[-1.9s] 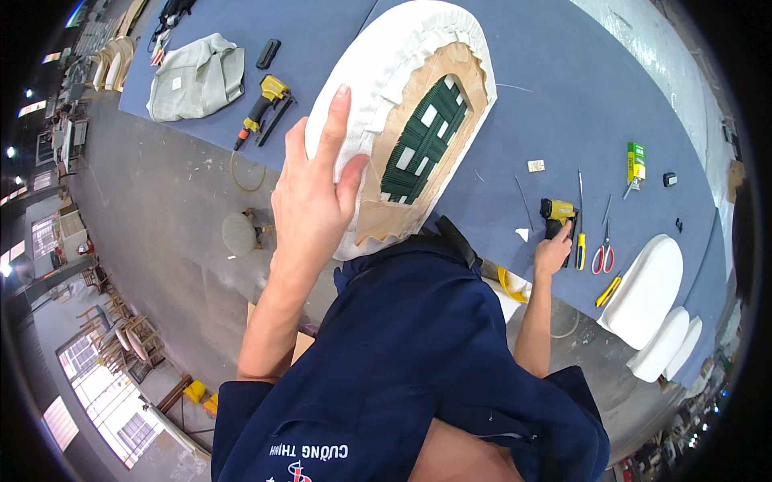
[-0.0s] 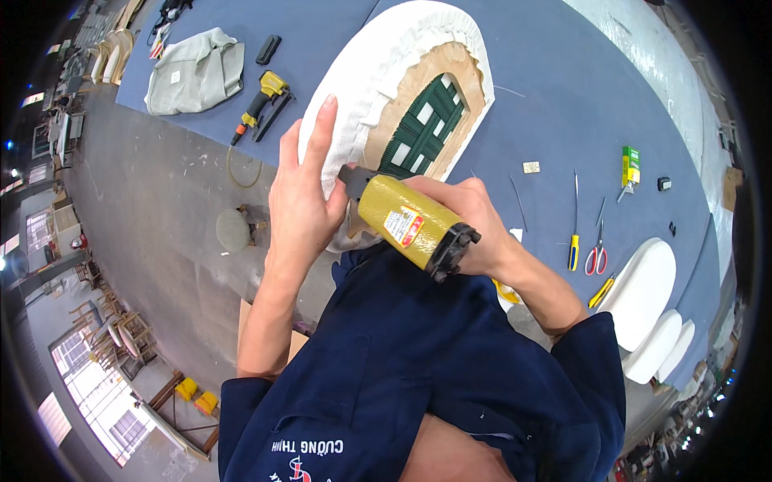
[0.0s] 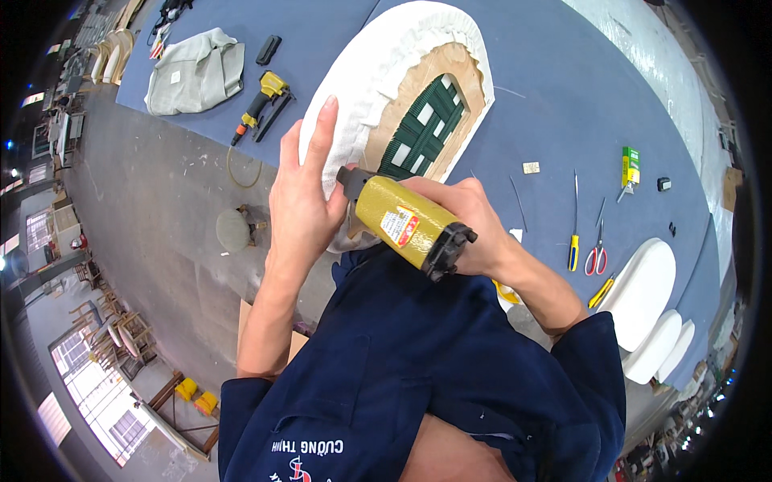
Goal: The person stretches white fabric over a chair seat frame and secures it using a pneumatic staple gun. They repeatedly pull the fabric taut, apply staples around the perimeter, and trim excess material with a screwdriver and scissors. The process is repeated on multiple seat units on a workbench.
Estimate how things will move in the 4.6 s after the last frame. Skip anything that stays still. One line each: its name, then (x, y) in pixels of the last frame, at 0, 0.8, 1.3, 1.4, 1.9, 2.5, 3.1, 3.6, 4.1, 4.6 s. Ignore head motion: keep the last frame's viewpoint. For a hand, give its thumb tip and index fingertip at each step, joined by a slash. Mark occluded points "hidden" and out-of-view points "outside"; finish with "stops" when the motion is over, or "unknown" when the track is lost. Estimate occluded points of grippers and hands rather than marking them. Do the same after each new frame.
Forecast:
white upholstered chair seat: (401, 114) (454, 168) (504, 195) (508, 204) (517, 180) (502, 176) (474, 188) (470, 163) (499, 167) (480, 197)
yellow pneumatic staple gun: (408, 219) (542, 224) (543, 238) stops
left hand: (333, 174)/(333, 99) (419, 213)/(457, 187) (576, 85)/(586, 106) (569, 141)/(577, 156) (490, 253)/(517, 262) (564, 53)/(569, 94) (552, 46)/(563, 68) (537, 35)/(549, 56) (560, 75)/(570, 104) (489, 144)/(510, 105)
right hand: (402, 243)/(392, 196) (532, 228)/(544, 218) (452, 239)/(557, 217) (451, 240)/(551, 217) (446, 257)/(520, 213) (452, 180)/(539, 134) (506, 32)/(546, 26) (556, 39)/(549, 38) (350, 225)/(382, 160) (513, 266)/(516, 240)

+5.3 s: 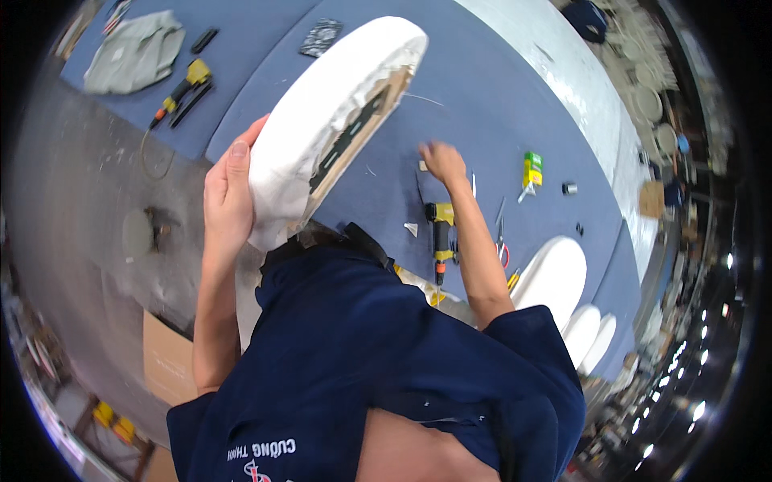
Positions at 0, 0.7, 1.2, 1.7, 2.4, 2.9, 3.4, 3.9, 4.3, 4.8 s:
white upholstered chair seat: (332, 127) (323, 145) (335, 153) (342, 155) (334, 121) (345, 113) (348, 117) (369, 149) (337, 129) (328, 103)
long thin metal needle: (419, 188) (340, 148) (379, 202) (371, 209) (405, 120) (383, 121) (443, 127) (435, 157) (430, 173) (426, 189)
small beige card: (423, 165) (423, 165) (423, 165) (423, 165) (423, 165) (423, 165) (423, 165) (433, 173) (439, 179) (447, 185)
left hand: (244, 142)/(269, 122) (346, 207)/(301, 150) (368, 218)/(344, 155) (362, 229)/(343, 156) (331, 185)/(302, 122) (290, 147)/(294, 122) (324, 223)/(281, 137) (333, 249)/(312, 194) (246, 164)/(242, 118) (237, 126)/(224, 75)
right hand: (419, 147)/(431, 149) (349, 155)/(355, 143) (377, 214)/(386, 204) (361, 217)/(378, 215) (408, 127)/(423, 137) (375, 126)/(372, 139) (442, 135)/(437, 143) (434, 183)/(434, 168) (434, 172)/(435, 173) (445, 186)/(455, 177)

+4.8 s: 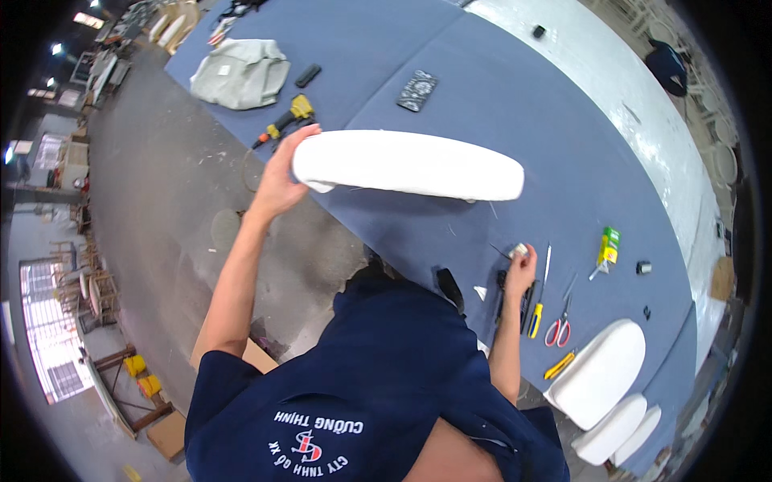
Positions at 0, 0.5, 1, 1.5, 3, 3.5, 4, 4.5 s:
white upholstered chair seat: (408, 165) (486, 142) (501, 176) (455, 160) (377, 143) (382, 148) (379, 162) (382, 163)
left hand: (325, 175)/(314, 128) (447, 223)/(434, 106) (460, 264)/(475, 177) (399, 225)/(430, 200) (348, 191)/(358, 151) (351, 196)/(359, 171) (353, 208)/(329, 146) (352, 202)/(356, 173)
right hand: (517, 251)/(529, 243) (536, 194)/(495, 173) (547, 221)/(520, 197) (485, 204)/(459, 174) (385, 196)/(388, 179) (399, 197)/(394, 184) (404, 200)/(401, 184) (404, 202)/(402, 185)

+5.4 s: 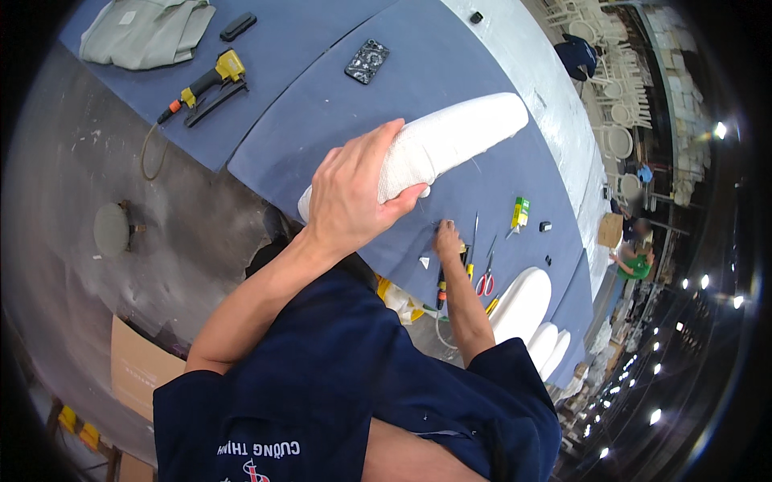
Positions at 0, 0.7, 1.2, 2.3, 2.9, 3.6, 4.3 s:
white upholstered chair seat: (422, 151) (418, 166) (393, 177) (430, 151) (434, 153) (437, 138) (430, 132)
yellow pneumatic staple gun: (444, 280) (444, 280) (444, 280) (444, 280) (444, 280) (444, 280) (440, 259)
small beige card: hidden (538, 167) (423, 180) (404, 246) stops
left hand: (415, 187)/(398, 124) (418, 199)/(402, 133) (421, 205)/(410, 135) (409, 197)/(439, 158) (398, 206)/(419, 170) (399, 167)/(434, 137) (363, 148)/(401, 104)
right hand: (438, 234)/(442, 224) (546, 169)/(551, 158) (431, 174)/(430, 155) (423, 197)/(405, 183) (404, 196)/(399, 187) (407, 177)/(394, 176) (429, 257)/(457, 242)

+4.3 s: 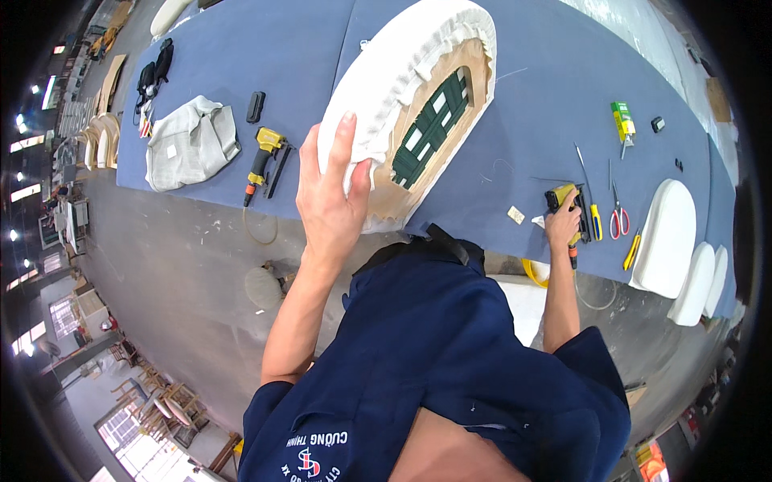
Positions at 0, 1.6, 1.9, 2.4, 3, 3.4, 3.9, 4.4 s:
white upholstered chair seat: (408, 111) (412, 115) (405, 116) (410, 163) (403, 152) (398, 141) (396, 153) (374, 148)
yellow pneumatic staple gun: (566, 213) (415, 215) (444, 181) (506, 212) stops
left hand: (360, 165)/(347, 115) (354, 164)/(345, 104) (372, 177)/(337, 114) (406, 226)/(365, 171) (396, 211)/(386, 184) (389, 201)/(369, 163) (364, 148)/(376, 111) (321, 156)/(348, 128)
right hand: (556, 214)/(577, 188) (415, 227)/(407, 185) (445, 199)/(443, 162) (482, 191)/(480, 175) (434, 187)/(427, 182) (426, 179)/(422, 174) (424, 169)/(419, 165) (400, 154)/(400, 153)

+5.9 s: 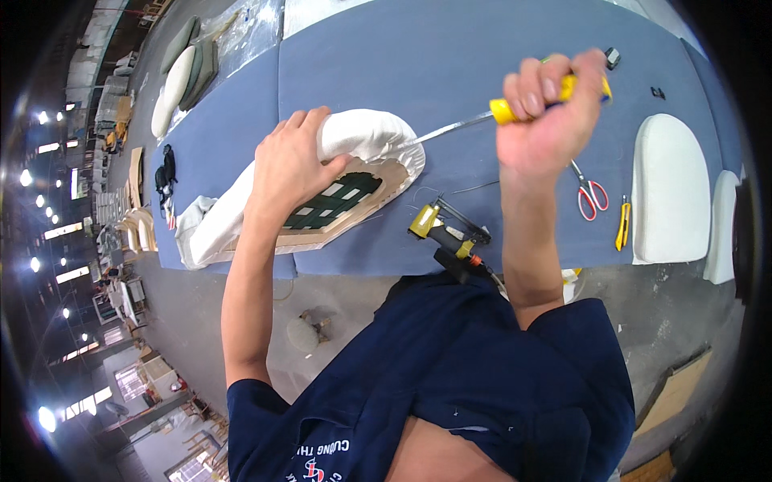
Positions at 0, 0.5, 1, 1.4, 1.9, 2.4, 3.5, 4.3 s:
white upholstered chair seat: (316, 187) (309, 180) (310, 175) (317, 182) (315, 184) (317, 188) (362, 233) (385, 262)
yellow-handled screwdriver: (495, 114) (449, 64) (425, 80) (371, 49) (379, 56) (384, 66) (552, 223) (552, 223)
left hand: (338, 157)/(327, 113) (329, 147)/(321, 108) (326, 140)/(320, 101) (323, 137)/(321, 101) (326, 140)/(322, 104) (324, 145)/(323, 105) (348, 270)/(363, 181) (404, 250)/(425, 245)
right hand: (604, 59)/(567, 78) (529, 6)/(524, 10) (497, 7)/(508, 6) outside outside outside (430, 208)/(389, 214) (449, 250)/(408, 238)

